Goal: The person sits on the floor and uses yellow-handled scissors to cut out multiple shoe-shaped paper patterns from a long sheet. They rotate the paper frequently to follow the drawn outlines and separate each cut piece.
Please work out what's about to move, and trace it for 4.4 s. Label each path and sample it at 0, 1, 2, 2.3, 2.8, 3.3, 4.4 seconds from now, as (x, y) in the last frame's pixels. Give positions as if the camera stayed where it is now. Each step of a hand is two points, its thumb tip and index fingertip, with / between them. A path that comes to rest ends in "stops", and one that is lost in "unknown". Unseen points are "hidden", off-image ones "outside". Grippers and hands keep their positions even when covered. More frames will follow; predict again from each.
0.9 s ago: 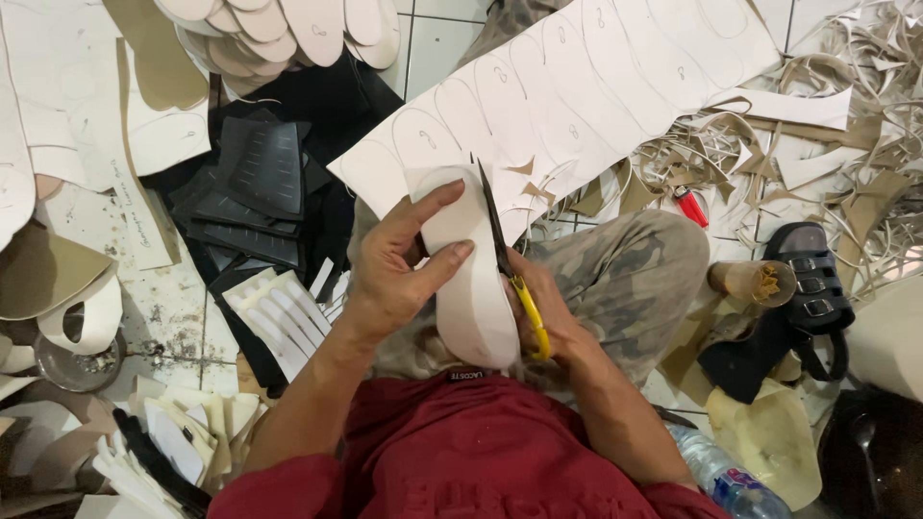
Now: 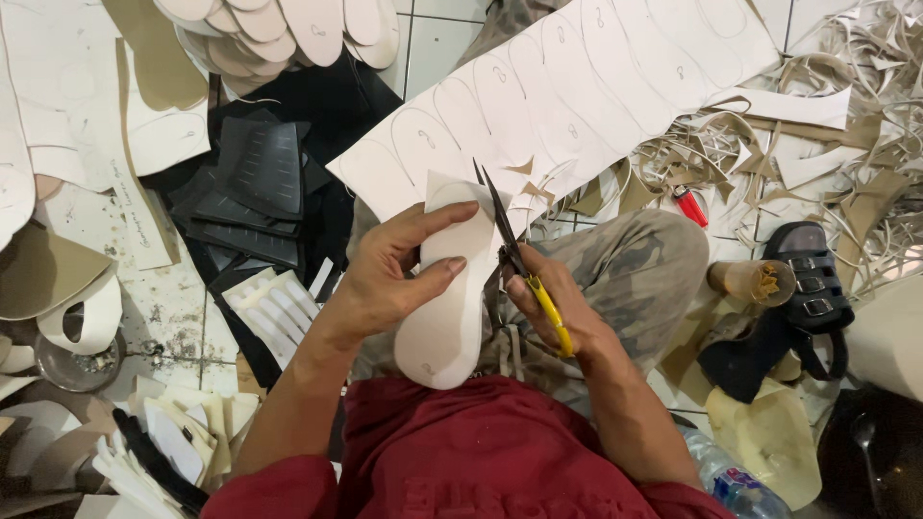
yellow-handled scissors: (516, 261) (544, 286) (556, 244) (525, 259) (519, 260) (525, 260) (521, 266)
white shoe-shaped paper cutout: (450, 284) (408, 302) (378, 170) (409, 161) (425, 164) (429, 166) (407, 142)
left hand: (461, 265)/(472, 207) (429, 283)/(461, 235) (295, 170)/(259, 136) (437, 211)/(357, 130) (495, 225)/(480, 173) (499, 228)/(486, 169) (455, 217)/(444, 147)
right hand: (518, 274)/(511, 285) (535, 296)/(556, 308) (554, 248)/(537, 282) (517, 272)/(515, 295) (508, 281)/(484, 271) (517, 276)/(498, 291) (522, 283)/(529, 297)

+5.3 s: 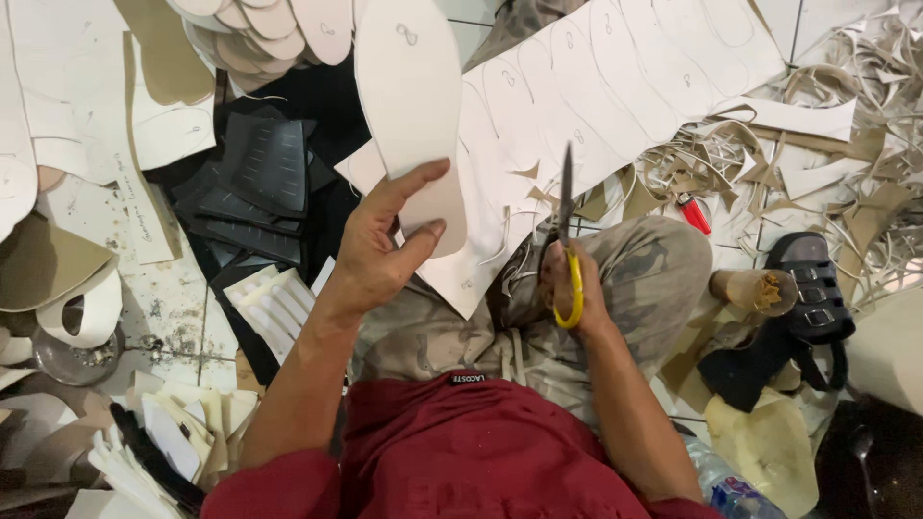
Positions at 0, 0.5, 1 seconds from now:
white shoe-shaped paper cutout: (412, 115) (291, 35) (305, 5)
left hand: (442, 227)/(441, 166) (308, 79)/outside (319, 199)/(253, 173)
right hand: (551, 252)/(545, 271) (564, 234)/(548, 262) (551, 232)/(539, 258)

